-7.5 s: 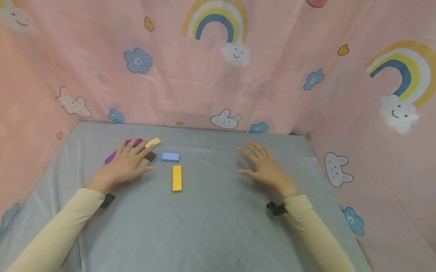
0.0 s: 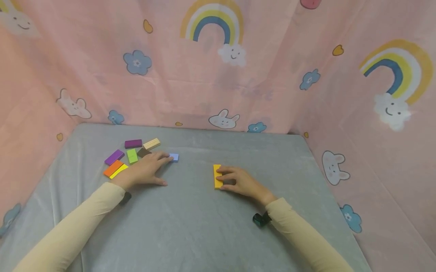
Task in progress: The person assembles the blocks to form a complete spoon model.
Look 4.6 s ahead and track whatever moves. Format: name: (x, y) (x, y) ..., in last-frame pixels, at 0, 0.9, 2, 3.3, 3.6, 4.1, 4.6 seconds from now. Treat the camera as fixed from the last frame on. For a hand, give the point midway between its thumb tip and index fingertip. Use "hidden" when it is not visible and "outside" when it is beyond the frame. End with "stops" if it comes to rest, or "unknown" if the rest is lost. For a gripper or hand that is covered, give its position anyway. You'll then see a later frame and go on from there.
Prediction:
light blue block: (172, 156) (172, 156) (170, 157) (195, 155) (204, 156) (216, 159) (217, 161)
left hand: (177, 171) (172, 155) (171, 158) (195, 155) (204, 156) (216, 159) (217, 161)

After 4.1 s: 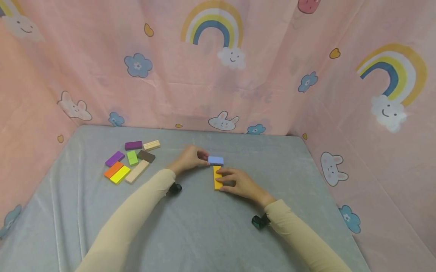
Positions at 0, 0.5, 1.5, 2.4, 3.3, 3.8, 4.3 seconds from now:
left hand: (216, 160) (217, 162) (217, 163) (216, 163) (179, 150) (151, 159) (142, 173)

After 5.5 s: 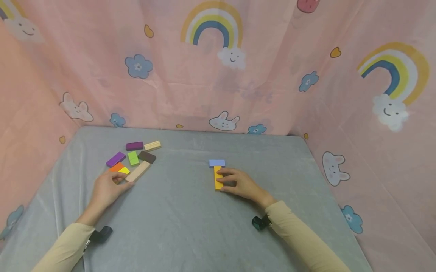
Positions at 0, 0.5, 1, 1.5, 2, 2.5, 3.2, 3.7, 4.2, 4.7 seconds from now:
long natural wood block: (138, 172) (138, 172) (140, 169) (153, 162) (168, 157) (182, 153) (201, 151) (211, 152) (216, 155) (216, 156)
left hand: (137, 180) (136, 176) (139, 173) (151, 167) (166, 161) (180, 156) (199, 151) (209, 151) (214, 154) (214, 154)

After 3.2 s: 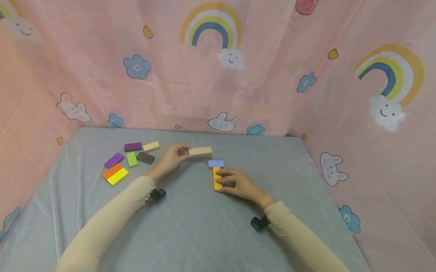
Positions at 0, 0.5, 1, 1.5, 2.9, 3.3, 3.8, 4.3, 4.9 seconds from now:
long natural wood block: (200, 152) (210, 153) (215, 156) stops
left hand: (198, 152) (208, 152) (212, 154) (213, 155) (211, 157) (211, 158) (210, 158) (196, 160) (163, 156)

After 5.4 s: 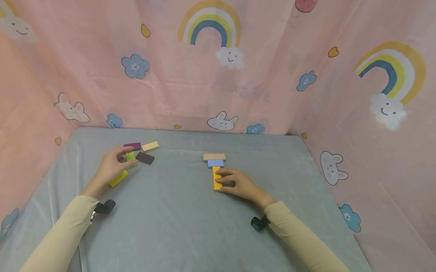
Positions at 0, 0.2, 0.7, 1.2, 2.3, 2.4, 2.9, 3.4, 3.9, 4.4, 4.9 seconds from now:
lime green block: (130, 157) (130, 157) (131, 159) (131, 159) (138, 156) (140, 154) (153, 151) (164, 149) (178, 151) (192, 148) (199, 146)
left hand: (143, 155) (140, 157) (139, 159) (139, 159) (145, 156) (148, 155) (159, 151) (171, 150) (186, 151) (198, 149) (206, 147)

